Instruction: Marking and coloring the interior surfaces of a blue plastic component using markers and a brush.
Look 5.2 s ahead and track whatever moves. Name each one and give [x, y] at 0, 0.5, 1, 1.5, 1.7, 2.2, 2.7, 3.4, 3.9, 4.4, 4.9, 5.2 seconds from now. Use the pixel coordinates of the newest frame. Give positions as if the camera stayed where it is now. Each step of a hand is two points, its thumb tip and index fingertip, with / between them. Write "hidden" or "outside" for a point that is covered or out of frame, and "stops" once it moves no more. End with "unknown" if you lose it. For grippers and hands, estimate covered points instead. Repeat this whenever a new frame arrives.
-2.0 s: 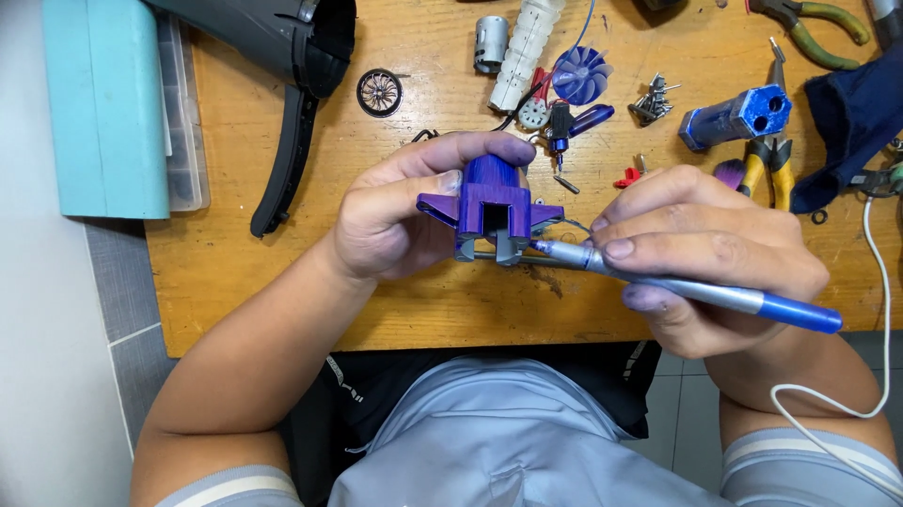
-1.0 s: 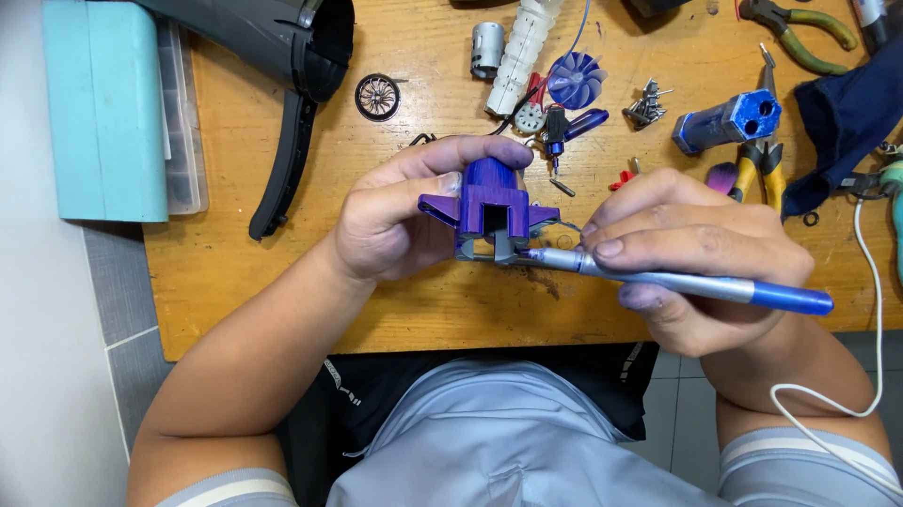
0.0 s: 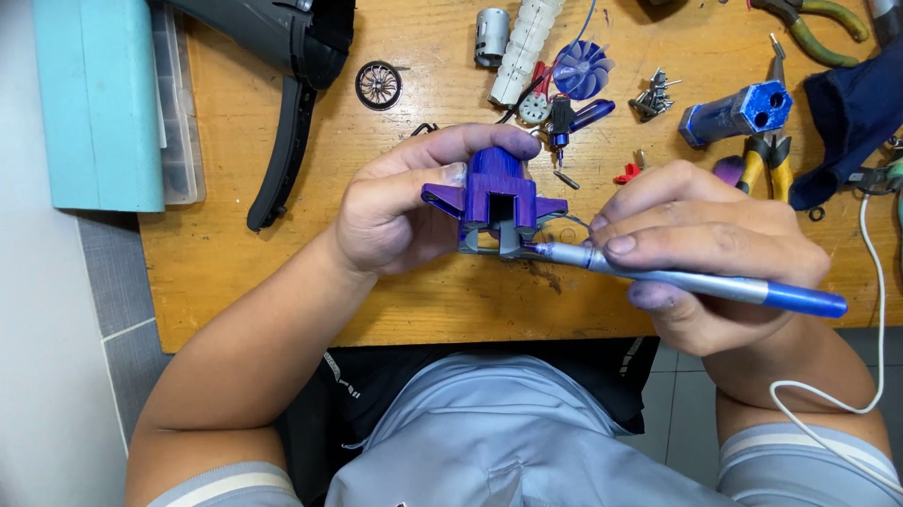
blue and gray plastic housing with side tabs: [497, 200] [496, 198] [497, 197] [500, 195] [502, 192] [515, 166] [521, 164] stops
silver and blue marker: [689, 279] [692, 274] [693, 281] [714, 273] [697, 276] [688, 276] [703, 277] stops
left hand: [463, 179]/[530, 144] [461, 178]/[527, 143] [461, 180]/[529, 141] [463, 179]/[531, 141] [467, 182]/[533, 145] [460, 169]/[510, 136] [469, 153]/[511, 186] [473, 155]/[508, 206] [475, 150]/[510, 206] [471, 149]/[507, 201] [471, 148]/[508, 194] [473, 149]/[506, 201]
right hand: [635, 285]/[615, 247] [634, 269]/[614, 235] [644, 279]/[618, 244] [656, 269]/[635, 231] [634, 268]/[620, 230] [640, 264]/[630, 228] [642, 279]/[623, 231] [641, 260]/[632, 233] [643, 272]/[622, 232] [641, 278]/[609, 241] [642, 281]/[611, 247] [643, 280]/[616, 239]

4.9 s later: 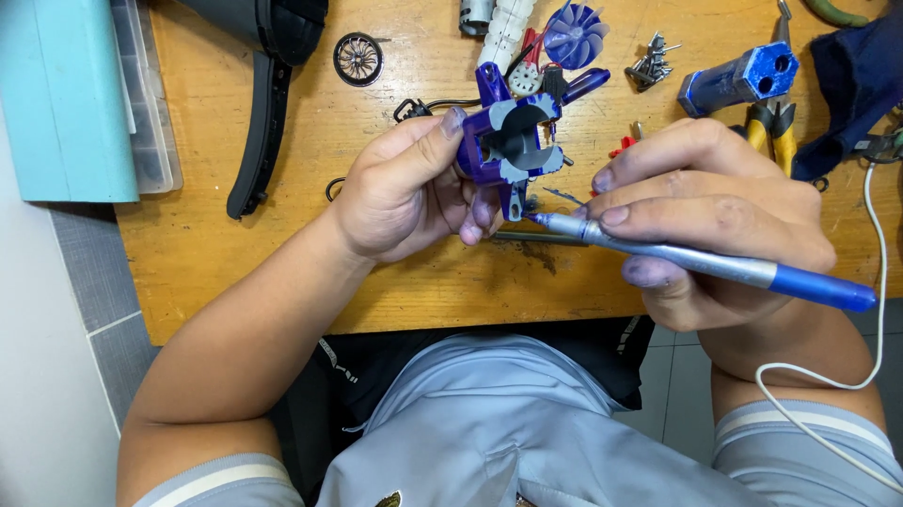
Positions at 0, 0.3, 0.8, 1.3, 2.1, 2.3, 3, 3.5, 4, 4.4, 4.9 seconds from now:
blue and gray plastic housing with side tabs: [509, 141] [511, 141] [509, 142] [509, 143] [509, 148] [509, 148] [504, 117] [498, 155] [483, 159] stops
silver and blue marker: [703, 261] [703, 260] [680, 266] [678, 271] [680, 266] [687, 272] [716, 265] [629, 284] [626, 283] [632, 280] [638, 275]
left hand: [455, 123]/[496, 171] [457, 124]/[494, 179] [456, 127]/[490, 177] [457, 129]/[495, 174] [459, 128]/[491, 184] [462, 128]/[503, 177] [452, 131]/[498, 88] [450, 139]/[520, 104] [432, 150]/[504, 99] stops
right hand: [637, 262]/[604, 226] [638, 260]/[609, 217] [619, 275]/[590, 225] [612, 277]/[582, 233] [615, 264]/[593, 219] [625, 278]/[600, 227] [657, 264]/[636, 214] [569, 281]/[566, 235] [568, 273]/[560, 233] [573, 273]/[559, 229] [579, 265]/[568, 223]

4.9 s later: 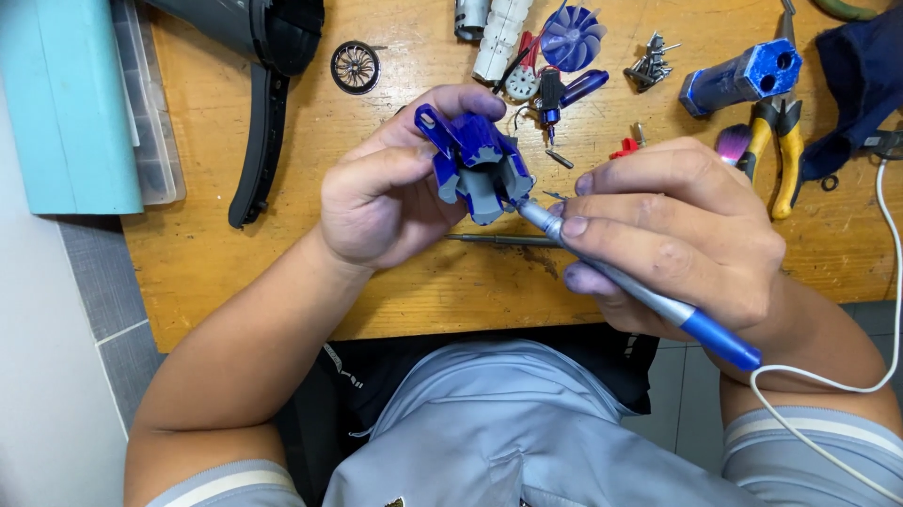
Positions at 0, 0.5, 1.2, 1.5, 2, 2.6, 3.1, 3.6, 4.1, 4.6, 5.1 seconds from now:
blue and gray plastic housing with side tabs: [480, 165] [490, 185] [497, 180] [496, 170] [495, 171] [498, 163] [497, 149] [503, 140] stops
silver and blue marker: [635, 283] [673, 276] [696, 254] [642, 278] [692, 261] [653, 280] [636, 278] [654, 276] [666, 265] stops
left hand: [429, 163]/[497, 104] [433, 189]/[484, 119] [441, 183]/[489, 118] [442, 176]/[484, 107] [435, 173]/[490, 110] [447, 166]/[494, 109] [439, 159]/[486, 103] [446, 151]/[492, 114] [445, 145]/[476, 128] [445, 143]/[470, 127] [454, 145]/[476, 124]
right hand: [575, 272]/[564, 230] [603, 262]/[587, 225] [616, 241]/[600, 198] [583, 258]/[589, 218] [626, 246]/[613, 210] [592, 272]/[587, 223] [582, 267]/[583, 226] [592, 264]/[582, 215] [606, 255]/[594, 210] [607, 251]/[601, 206] [604, 258]/[592, 212]

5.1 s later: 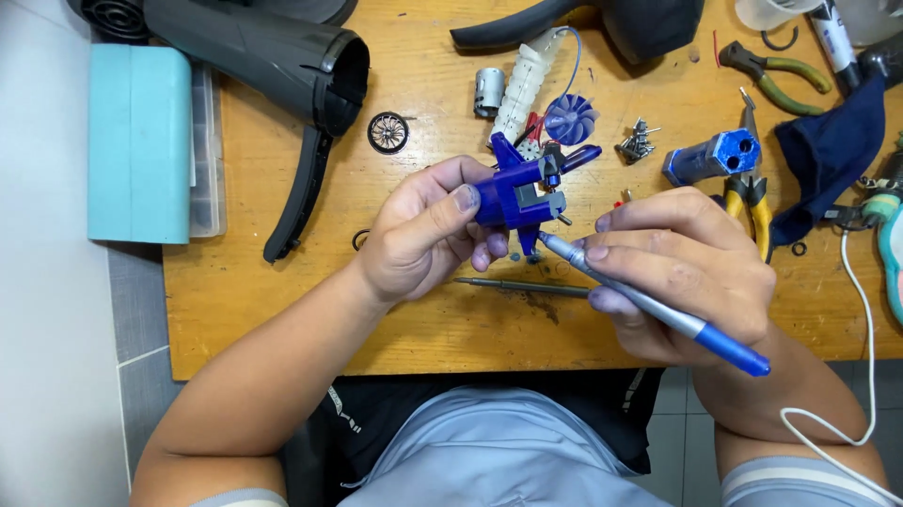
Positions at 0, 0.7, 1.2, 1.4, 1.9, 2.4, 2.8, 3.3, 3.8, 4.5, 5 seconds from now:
silver and blue marker: [653, 301] [664, 289] [664, 289] [666, 296] [646, 313] [640, 316] [634, 317] [644, 310] [635, 312] [643, 302] [640, 310]
left hand: [473, 199]/[491, 183] [473, 194]/[493, 193] [471, 192]/[494, 195] [470, 192]/[497, 194] [468, 193]/[509, 182] [472, 201]/[499, 180] [470, 195]/[500, 174] [469, 195]/[498, 175] [481, 195]/[507, 171] [482, 199]/[513, 176] [478, 199]/[514, 178]
right hand: [600, 293]/[589, 257] [609, 287]/[591, 253] [608, 283]/[591, 253] [609, 296]/[592, 259] [588, 307]/[580, 270] [585, 299]/[578, 265] [581, 301]/[575, 268] [589, 294]/[582, 262] [586, 292]/[582, 257] [593, 283]/[586, 250] [587, 296]/[582, 261]

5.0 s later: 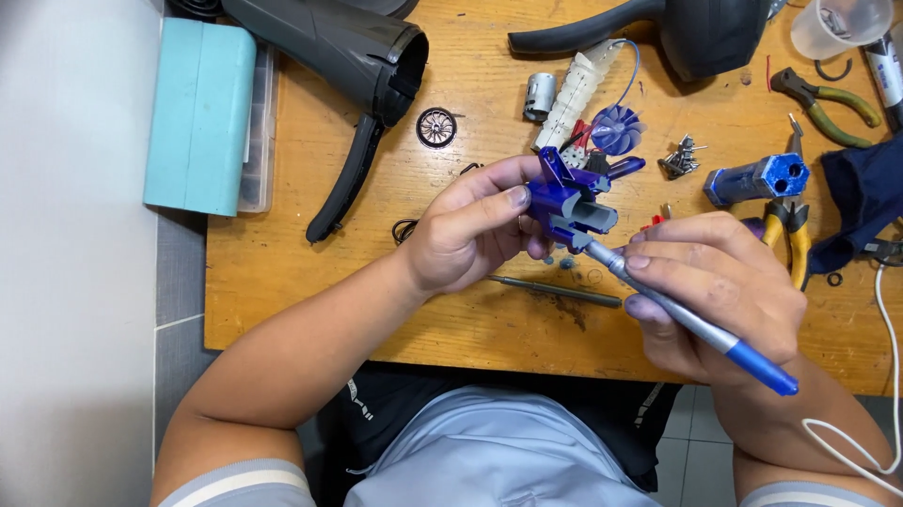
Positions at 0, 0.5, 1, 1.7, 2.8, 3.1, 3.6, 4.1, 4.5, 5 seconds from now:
blue and gray plastic housing with side tabs: [569, 204] [563, 204] [560, 207] [556, 200] [534, 222] [534, 222] [538, 221] [542, 214] stops
silver and blue marker: [689, 318] [690, 316] [694, 315] [668, 330] [662, 339] [668, 341] [679, 339] [676, 335] [688, 334] [686, 333]
left hand: [528, 198]/[565, 182] [521, 197]/[563, 183] [517, 199]/[568, 179] [514, 194]/[563, 169] [509, 205]/[567, 189] [507, 204]/[562, 181] [512, 199]/[566, 180] stops
right hand: [637, 300]/[632, 266] [634, 301]/[628, 267] [637, 299]/[629, 269] [616, 307]/[616, 275] [606, 327]/[601, 290] [609, 330]/[602, 292] [617, 326]/[607, 292] [619, 322]/[608, 291] [636, 318]/[623, 287] [638, 318]/[621, 287]

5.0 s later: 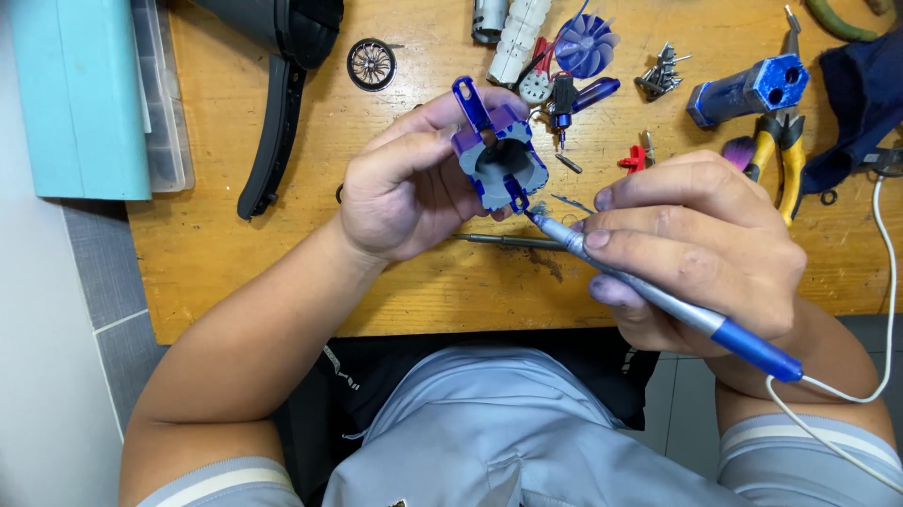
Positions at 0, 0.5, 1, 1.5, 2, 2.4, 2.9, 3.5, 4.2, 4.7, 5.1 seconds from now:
blue and gray plastic housing with side tabs: [499, 158] [496, 157] [498, 155] [493, 164] [488, 172] [478, 165] [481, 159] [486, 170] stops
silver and blue marker: [663, 296] [660, 291] [638, 291] [635, 298] [631, 303] [628, 307] [635, 284] [680, 259] [679, 261] [690, 255] [701, 254]
left hand: [453, 140]/[519, 103] [451, 138]/[513, 101] [452, 141]/[512, 99] [455, 145]/[517, 107] [452, 153]/[521, 121] [448, 150]/[517, 120] [445, 128]/[511, 101] [448, 158]/[498, 109] stops
right hand: [608, 283]/[588, 245] [602, 279]/[587, 240] [578, 273]/[574, 236] [579, 293]/[567, 247] [570, 290]/[561, 249] [567, 293]/[560, 253] [578, 267]/[571, 231] [609, 250]/[592, 210] [615, 249]/[599, 213] [616, 241]/[607, 205] [625, 241]/[612, 204]

